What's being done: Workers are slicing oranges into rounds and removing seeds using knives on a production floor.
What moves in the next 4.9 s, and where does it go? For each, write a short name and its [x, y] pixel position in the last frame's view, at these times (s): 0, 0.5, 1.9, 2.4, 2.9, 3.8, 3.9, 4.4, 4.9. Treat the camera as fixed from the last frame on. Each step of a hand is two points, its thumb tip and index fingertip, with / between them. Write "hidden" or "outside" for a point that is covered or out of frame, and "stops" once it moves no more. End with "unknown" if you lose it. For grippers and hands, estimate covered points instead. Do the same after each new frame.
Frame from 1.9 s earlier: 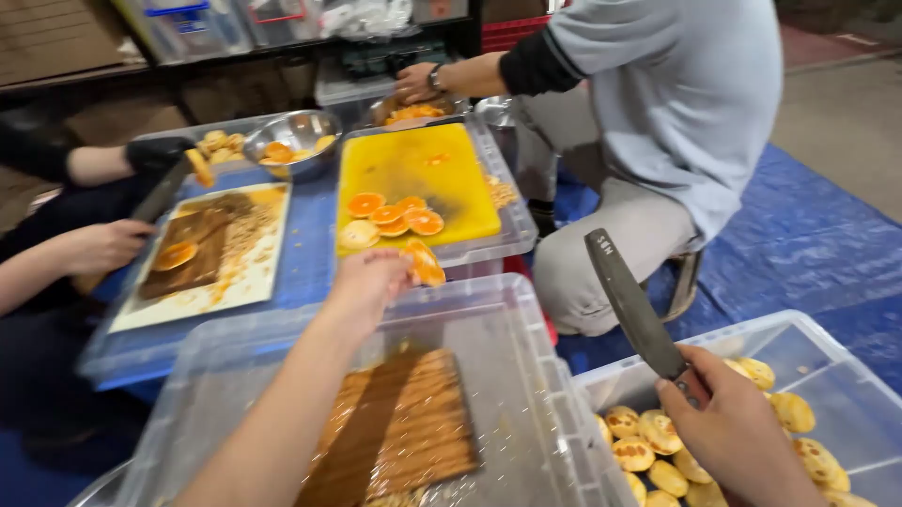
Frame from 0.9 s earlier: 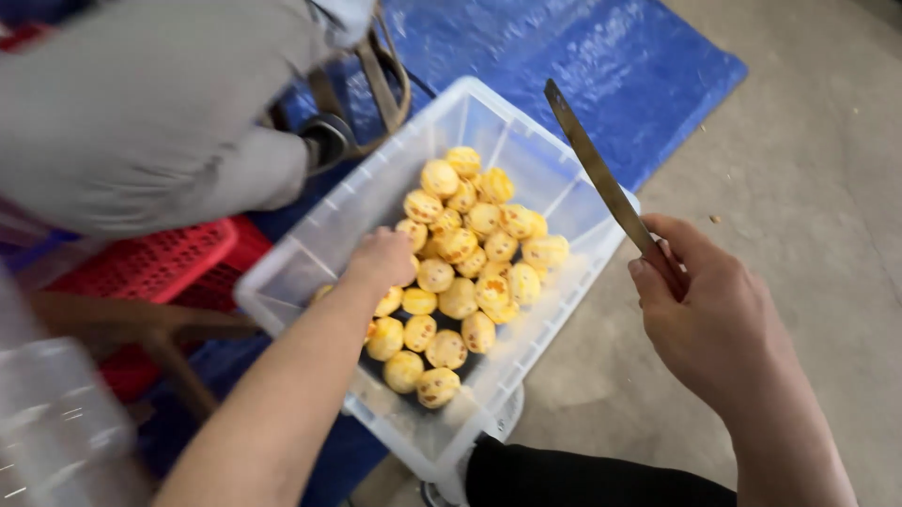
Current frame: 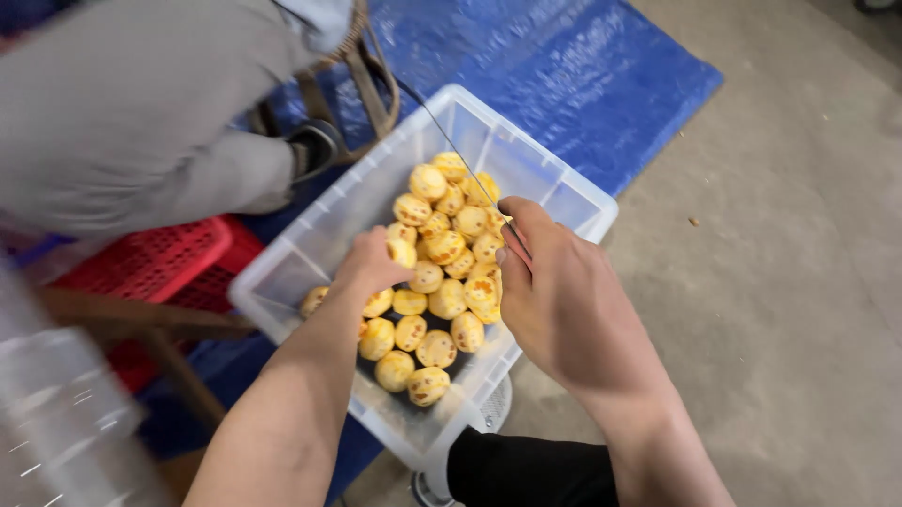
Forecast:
dark-bladed knife with red handle: [472, 176] outside outside outside outside outside outside outside outside
peeled orange: [399, 253] [6, 258] outside outside outside outside outside outside outside
left hand: [414, 274]/[385, 240] [101, 312]/outside outside outside outside outside outside outside outside
right hand: [512, 251]/[501, 212] [108, 346]/[122, 227] outside outside outside outside outside outside outside

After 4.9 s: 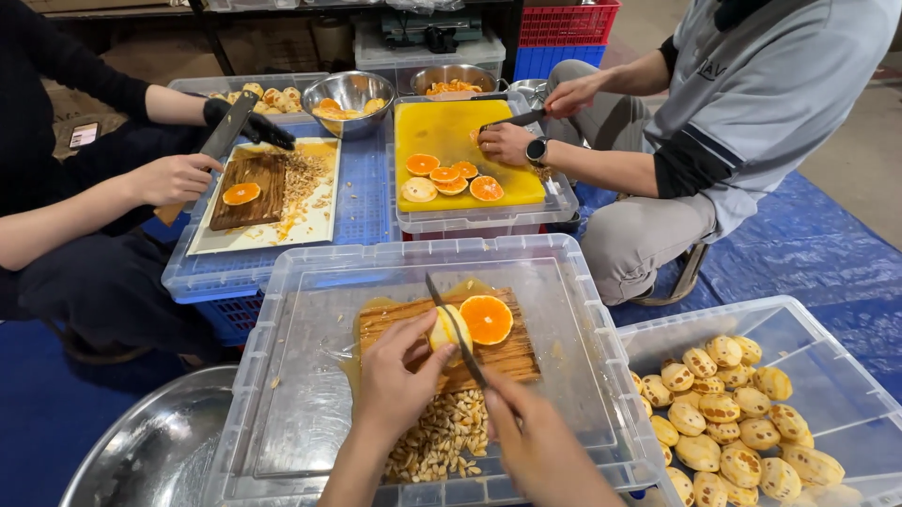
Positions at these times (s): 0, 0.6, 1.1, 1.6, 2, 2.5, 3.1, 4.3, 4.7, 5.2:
dark-bladed knife with red handle: [459, 338] [475, 392] [496, 401] [490, 392] [483, 384] [458, 372] [439, 343] [513, 426] [539, 340] [530, 352]
peeled orange: [447, 331] [442, 338] [421, 352] [423, 352] [429, 346] [423, 350] [421, 350] [411, 347] [423, 348] [404, 363]
left hand: [451, 350]/[437, 311] [447, 349]/[430, 312] [423, 371]/[410, 318] [438, 389]/[416, 322] [439, 381]/[426, 316] [435, 361]/[419, 325] [434, 363]/[423, 333] [415, 323]/[393, 344] [468, 362]/[431, 301] [454, 339]/[447, 335]
right hand: [484, 399]/[471, 368] [495, 429]/[486, 399] [544, 457]/[525, 430] [536, 447]/[518, 424] [527, 454]/[516, 418] [501, 450]/[492, 410] [465, 401]/[457, 370] [568, 493]/[549, 458] [596, 401]/[571, 371] [586, 402]/[557, 370]

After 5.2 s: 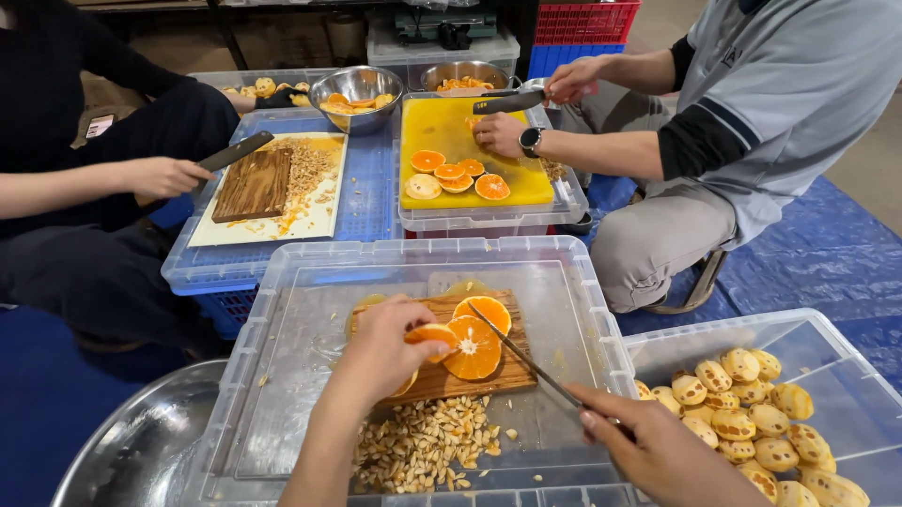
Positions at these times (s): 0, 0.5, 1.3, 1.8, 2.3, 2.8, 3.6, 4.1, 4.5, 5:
dark-bladed knife with red handle: [530, 362] [588, 296] [624, 286] [594, 300] [563, 315] [530, 331] [542, 337] [530, 334] stops
orange end slice: [485, 314] [485, 314] [463, 223] [441, 152] [448, 174] stops
round orange slice with seeds: [472, 348] [472, 348] [472, 348] [472, 348] [472, 348] [458, 359] [456, 334] stops
round orange slice: [433, 338] [471, 311] [467, 207] [441, 136] [449, 157] stops
left hand: [449, 344]/[443, 340] [490, 306]/[484, 307] [478, 197]/[465, 202] [442, 137]/[429, 135] [438, 158]/[438, 145] [461, 389]/[463, 328] [451, 324]/[460, 322] [444, 310]/[455, 302] [448, 312]/[463, 306] [450, 310]/[463, 301]
right hand: [587, 419]/[558, 382] [632, 366]/[619, 328] [662, 352]/[655, 326] unknown

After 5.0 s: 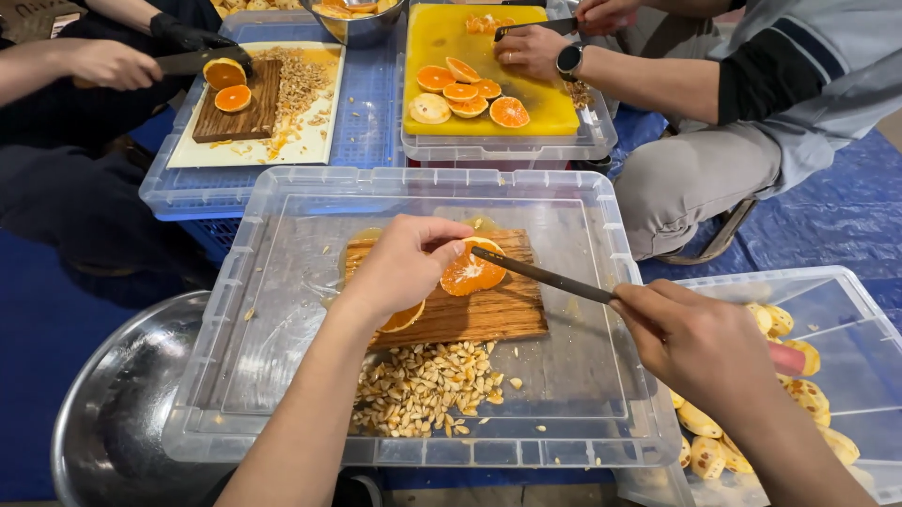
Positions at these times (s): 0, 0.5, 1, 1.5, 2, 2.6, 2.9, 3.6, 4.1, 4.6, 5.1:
dark-bladed knife with red handle: [550, 277] [547, 288] [561, 288] [552, 291] [551, 290] [553, 282] [550, 296] [545, 310] [576, 296] [565, 288] [568, 290]
left hand: [460, 244]/[476, 235] [457, 241]/[473, 232] [457, 254]/[472, 242] [459, 242]/[464, 261] [468, 246]/[477, 265] [459, 247]/[473, 260] [457, 244]/[472, 258] [459, 267]/[464, 263] [474, 282]/[501, 233] [478, 252]/[479, 229] [480, 247]/[490, 245]
right hand: [622, 308]/[618, 297] [621, 317]/[615, 307] [627, 325]/[618, 315] [612, 331]/[601, 335] [610, 330]/[601, 323] [622, 316]/[619, 301] [620, 325]/[615, 312] [614, 341]/[607, 325] [648, 332]/[644, 332] [635, 327]/[629, 317] [640, 328]/[634, 315]

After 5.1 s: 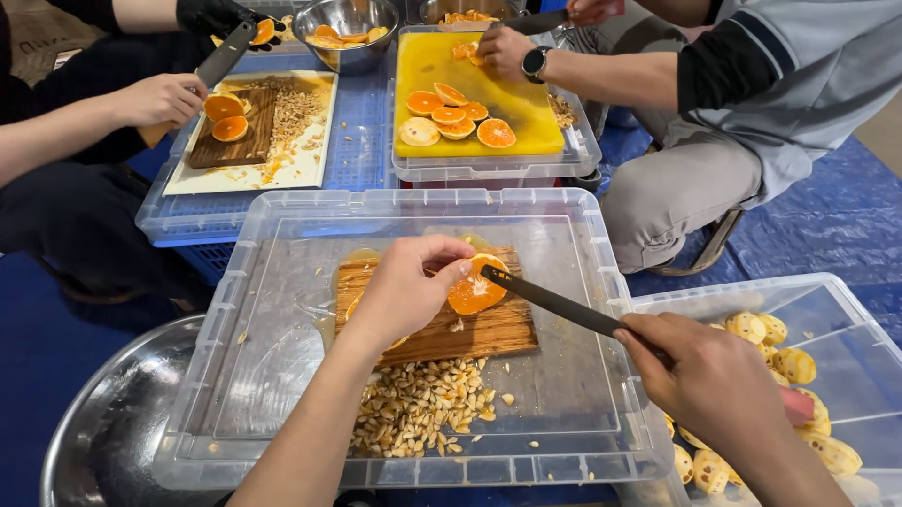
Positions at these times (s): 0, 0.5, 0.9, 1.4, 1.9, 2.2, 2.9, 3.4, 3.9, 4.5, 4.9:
dark-bladed knife with red handle: [555, 303] [553, 310] [555, 304] [563, 296] [558, 302] [562, 308] [583, 345] [582, 334] [567, 334] [577, 321] [541, 385]
round orange slice with seeds: [478, 284] [481, 289] [482, 286] [487, 282] [490, 290] [491, 286] [489, 289] [507, 288] [504, 291] [503, 254] [478, 267]
left hand: [467, 262]/[478, 261] [470, 267]/[481, 266] [471, 262]/[485, 260] [472, 272]/[492, 249] [475, 270]/[492, 259] [471, 267]/[489, 255] [458, 297]/[482, 269] [475, 276]/[487, 282] [477, 310]/[500, 284] [485, 260]/[494, 253] [461, 252]/[472, 254]
right hand: [627, 338]/[620, 325] [624, 340]/[619, 328] [628, 339]/[625, 326] [635, 332]/[630, 320] [632, 338]/[627, 324] [638, 339]/[634, 328] [658, 370]/[655, 366] [655, 362]/[650, 353] [639, 361]/[634, 354] [642, 352]/[637, 343] [572, 384]/[566, 374]

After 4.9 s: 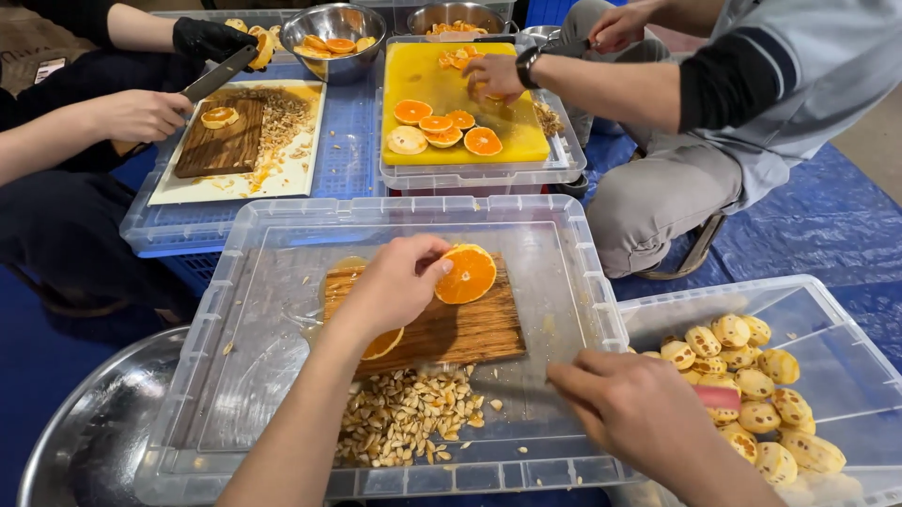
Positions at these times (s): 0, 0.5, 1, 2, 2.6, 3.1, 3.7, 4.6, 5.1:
dark-bladed knife with red handle: [528, 390] [562, 300] [571, 301] [567, 307] [551, 313] [552, 312] [554, 311] [553, 322] [559, 313]
round orange slice with seeds: [465, 273] [471, 279] [474, 282] [472, 283] [476, 278] [479, 280] [480, 282] [476, 293] [477, 285]
left hand: [448, 259]/[459, 261] [445, 286]/[481, 256] [459, 285]/[468, 283] [459, 284]/[477, 272] [464, 283]/[483, 263] [471, 271]/[482, 264] [474, 277]/[485, 264] [472, 285]/[483, 276] [469, 281]/[483, 259]
right hand: [559, 389]/[554, 379] [625, 344]/[621, 334] [632, 343]/[626, 343] [628, 349]/[624, 347] [611, 356]/[608, 344] [612, 358]/[609, 346] [617, 357]/[610, 354] stops

